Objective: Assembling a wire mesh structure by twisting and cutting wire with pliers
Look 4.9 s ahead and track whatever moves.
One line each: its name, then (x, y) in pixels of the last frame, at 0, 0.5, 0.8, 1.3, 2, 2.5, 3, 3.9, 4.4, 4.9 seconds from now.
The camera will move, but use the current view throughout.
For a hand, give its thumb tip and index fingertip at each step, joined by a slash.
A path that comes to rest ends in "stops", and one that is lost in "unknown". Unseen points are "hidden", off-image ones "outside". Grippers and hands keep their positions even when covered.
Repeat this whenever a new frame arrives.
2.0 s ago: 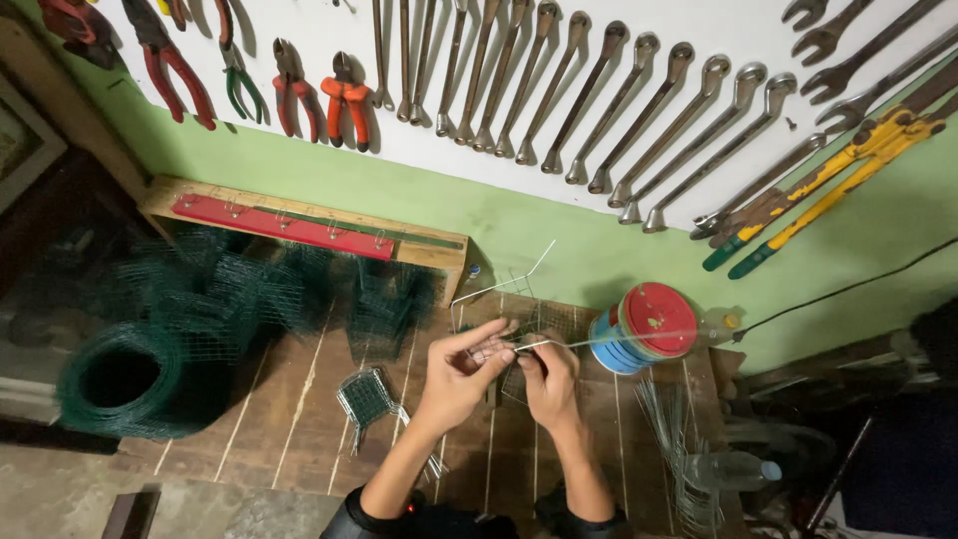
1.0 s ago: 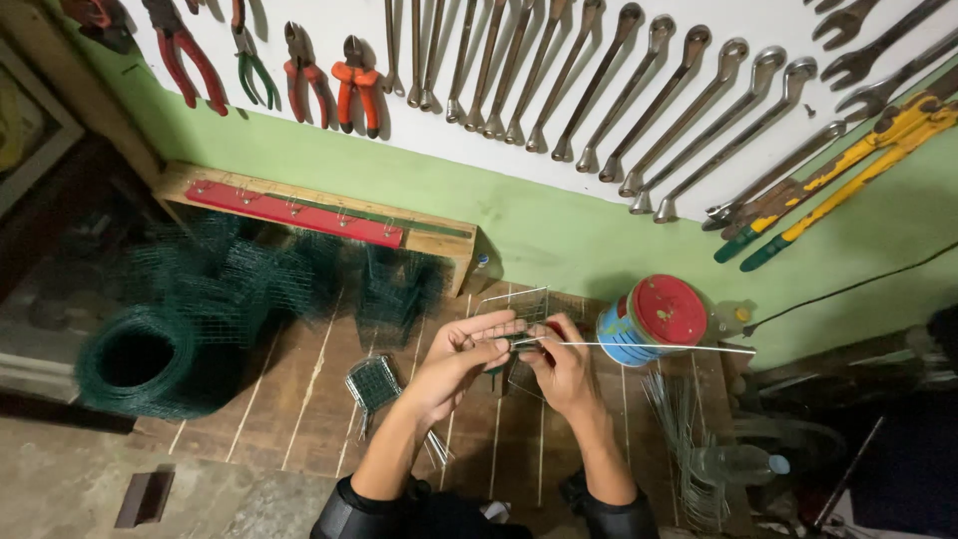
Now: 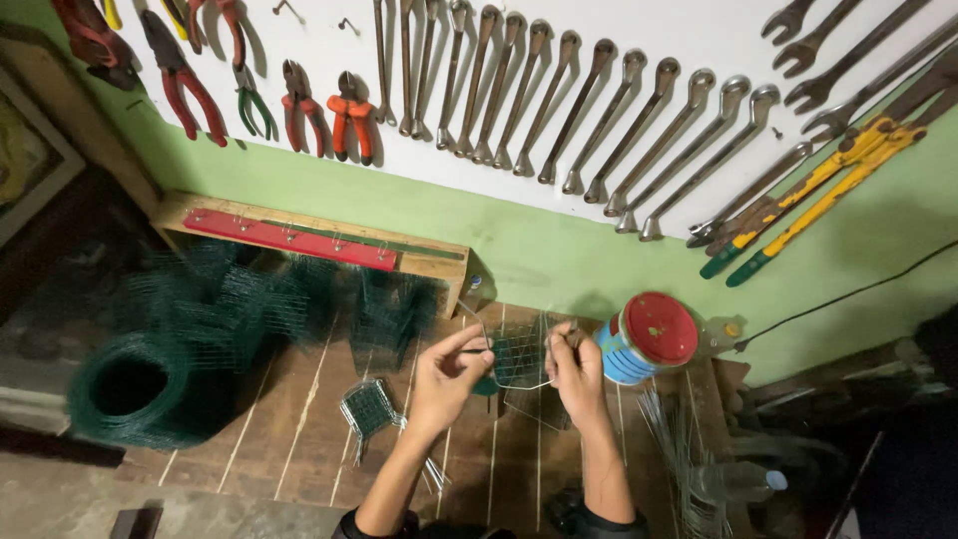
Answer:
bent wire frame with green mesh panel: (518, 356) (518, 328) (516, 333) (516, 336) (515, 337) (503, 334) (505, 331) (506, 320) (503, 331) (515, 325)
red-handled needle-nose pliers: (570, 338) (548, 361) (547, 367) (546, 371) (544, 377) (534, 380) (542, 366) (512, 383) (496, 392) hidden
left hand: (486, 359)/(480, 328) (492, 355)/(488, 331) (487, 357)/(476, 328) (485, 366)/(483, 344) (490, 377)/(483, 339) (483, 368)/(473, 349) (486, 369)/(496, 351) (493, 359)/(495, 337) stops
right hand: (554, 337)/(549, 344) (523, 352)/(524, 368) (527, 357)/(523, 369) (524, 362)/(520, 373) (527, 364)/(520, 372) (516, 363)/(515, 379) (522, 355)/(520, 370) (505, 375)/(491, 366) (509, 367)/(489, 365) (514, 366)/(516, 345)

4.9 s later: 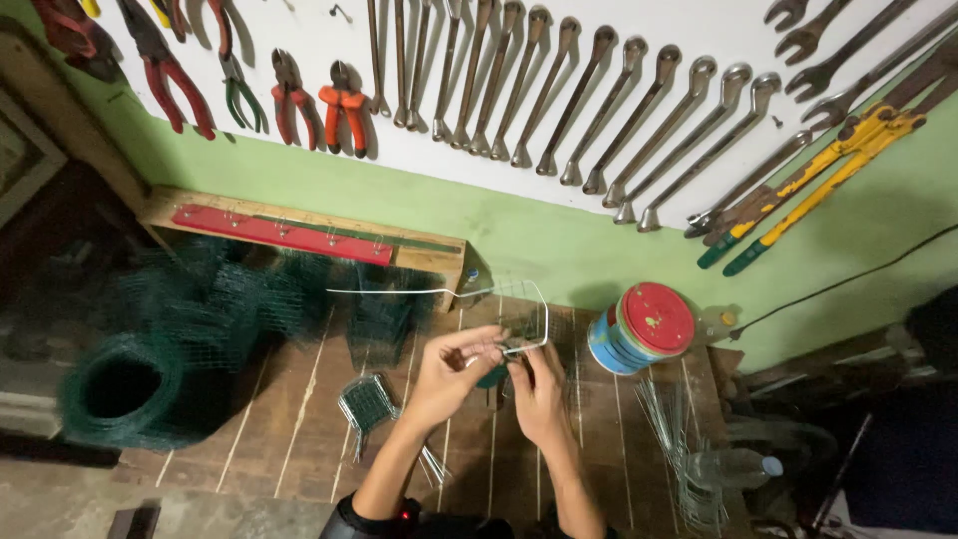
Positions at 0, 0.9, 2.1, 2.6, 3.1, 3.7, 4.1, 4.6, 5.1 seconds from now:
bent wire frame with green mesh panel: (513, 316) (511, 308) (513, 334) (509, 327) (523, 337) (563, 331) (565, 347) stops
red-handled needle-nose pliers: hidden hidden hidden hidden (557, 372) (585, 380) (584, 394) stops
left hand: (494, 356)/(500, 331) (495, 346)/(498, 323) (488, 365)/(501, 340) (493, 364)/(497, 336) (508, 378)/(511, 336) (534, 373)/(537, 344) (529, 373)/(532, 361) (538, 387)/(536, 361) (538, 386)/(534, 357)
right hand: (513, 357)/(514, 336) (503, 350)/(508, 342) (502, 372)/(513, 359) (498, 365)/(505, 364) (538, 362)/(530, 369) (576, 358)/(563, 367) (574, 373)/(562, 381) stops

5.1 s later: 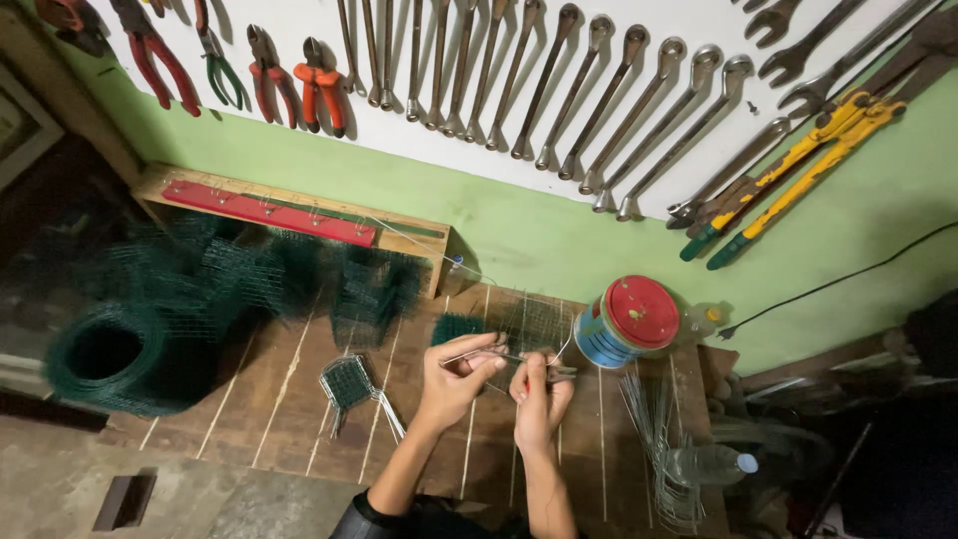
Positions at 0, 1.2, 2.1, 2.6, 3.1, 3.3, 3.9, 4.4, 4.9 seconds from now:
bent wire frame with green mesh panel: (530, 329) (516, 326) (517, 315) (514, 313) (510, 316) (511, 315) (519, 319) (524, 324) (513, 330)
red-handled needle-nose pliers: (545, 376) (542, 366) (539, 365) (539, 362) (536, 368) (539, 366) (552, 371) (551, 366) (562, 362)
left hand: (497, 363)/(495, 335) (487, 348)/(483, 329) (500, 352)/(470, 313) (498, 354)/(468, 312) (494, 348)/(464, 316) (499, 350)/(468, 317) (507, 351)/(479, 319) (510, 354)/(483, 336) (491, 346)/(470, 310)
right hand: (537, 355)/(528, 364) (530, 351)/(515, 359) (521, 352)/(511, 360) (524, 348)/(515, 363) (517, 352)/(517, 363) (521, 352)/(518, 364) (523, 359)/(524, 346) (531, 348)/(526, 350) (561, 339)/(542, 335)

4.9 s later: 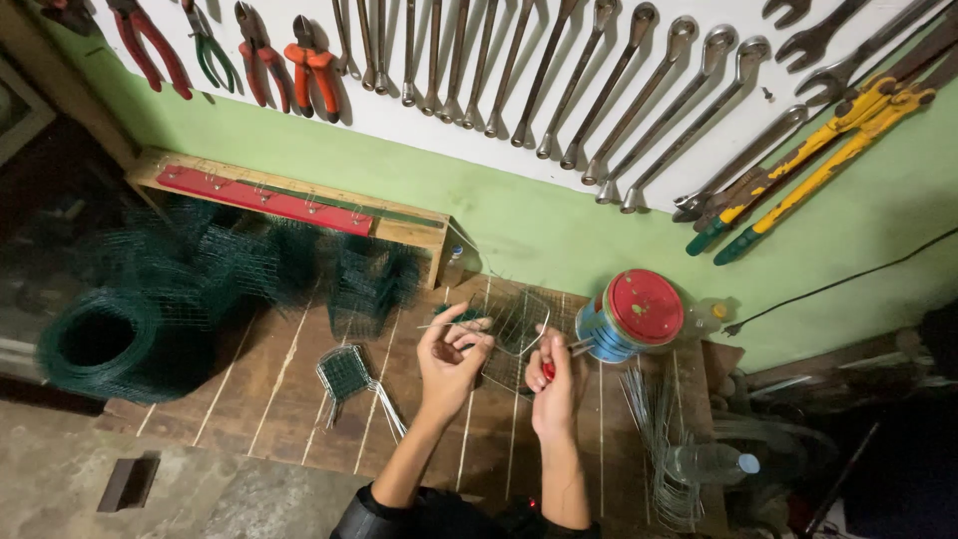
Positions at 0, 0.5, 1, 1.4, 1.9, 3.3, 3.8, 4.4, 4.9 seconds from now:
bent wire frame with green mesh panel: (509, 326) (494, 350) (465, 322) (448, 313) (458, 306) (456, 294) (451, 294) (453, 290) (443, 293)
red-handled needle-nose pliers: (558, 361) (551, 366) (529, 362) (496, 358) (505, 365) (493, 359) (491, 358) (491, 359) (481, 365)
left hand: (486, 343)/(466, 305) (470, 327)/(477, 303) (449, 335)/(436, 281) (418, 318)/(425, 285) (417, 321)/(424, 296) (428, 313)/(422, 284) (424, 319)/(423, 282) (434, 328)/(438, 296) (432, 335)/(430, 296)
right hand: (558, 337)/(539, 332) (547, 344)/(530, 336) (506, 340)/(505, 348) (488, 340)/(474, 347) (498, 340)/(481, 342) (478, 331)/(464, 333) (481, 332)/(468, 330) (485, 331)/(472, 330) (482, 336)/(466, 338)

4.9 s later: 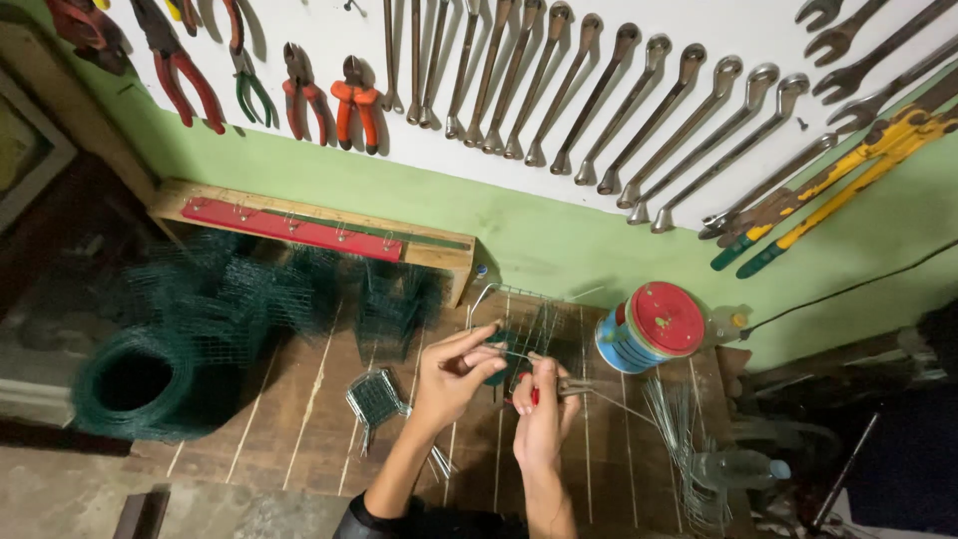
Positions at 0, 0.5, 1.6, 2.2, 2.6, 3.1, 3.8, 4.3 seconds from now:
bent wire frame with green mesh panel: (506, 320) (506, 323) (508, 328) (503, 330) (496, 328) (501, 331) (499, 324) (504, 344)
left hand: (498, 363)/(493, 324) (493, 356)/(490, 328) (502, 367)/(504, 337) (508, 374)/(504, 337) (507, 363)/(500, 336) (500, 369)/(497, 343) (507, 362)/(499, 327) (515, 369)/(514, 351)
right hand: (548, 362)/(531, 364) (545, 359)/(527, 363) (542, 364)/(525, 365) (545, 365)/(531, 379) (537, 368)/(523, 377) (534, 375)/(522, 378) (521, 368)/(524, 358) (530, 364)/(527, 364)

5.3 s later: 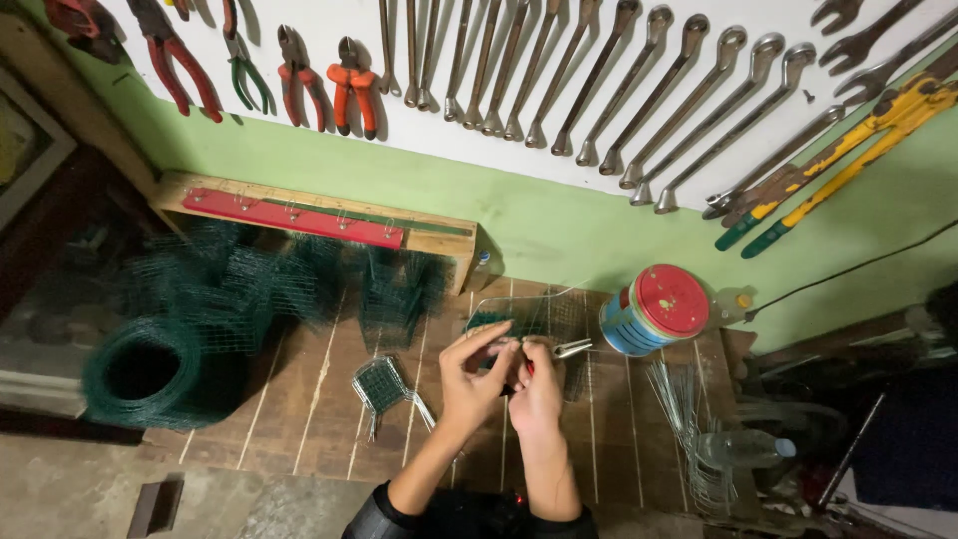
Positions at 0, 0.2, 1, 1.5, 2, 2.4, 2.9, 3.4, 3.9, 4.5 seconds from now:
bent wire frame with green mesh panel: (506, 320) (507, 320) (488, 320) (459, 306) (421, 320) (402, 347) (378, 375) (383, 380) (371, 386) (371, 386)
red-handled needle-nose pliers: (549, 355) (548, 355) (550, 357) (560, 361) (555, 375) (537, 384) (469, 420) (498, 422) (557, 423) (474, 447)
left hand: (512, 346)/(509, 325) (497, 337)/(497, 317) (478, 329)/(464, 292) (443, 316)/(427, 278) (400, 315)/(395, 310) (371, 348)/(387, 335) (353, 376)/(352, 357) (371, 383)/(362, 352) (408, 410)/(397, 386) (526, 466)/(520, 442)
right hand: (528, 344)/(526, 344) (528, 342)/(529, 343) (529, 341)/(530, 341) (555, 334)/(556, 321) (540, 358)/(531, 358) (525, 373)/(522, 374) (456, 417)/(472, 425) (482, 432)/(489, 411) (549, 433)/(551, 409) (612, 457)/(612, 446)

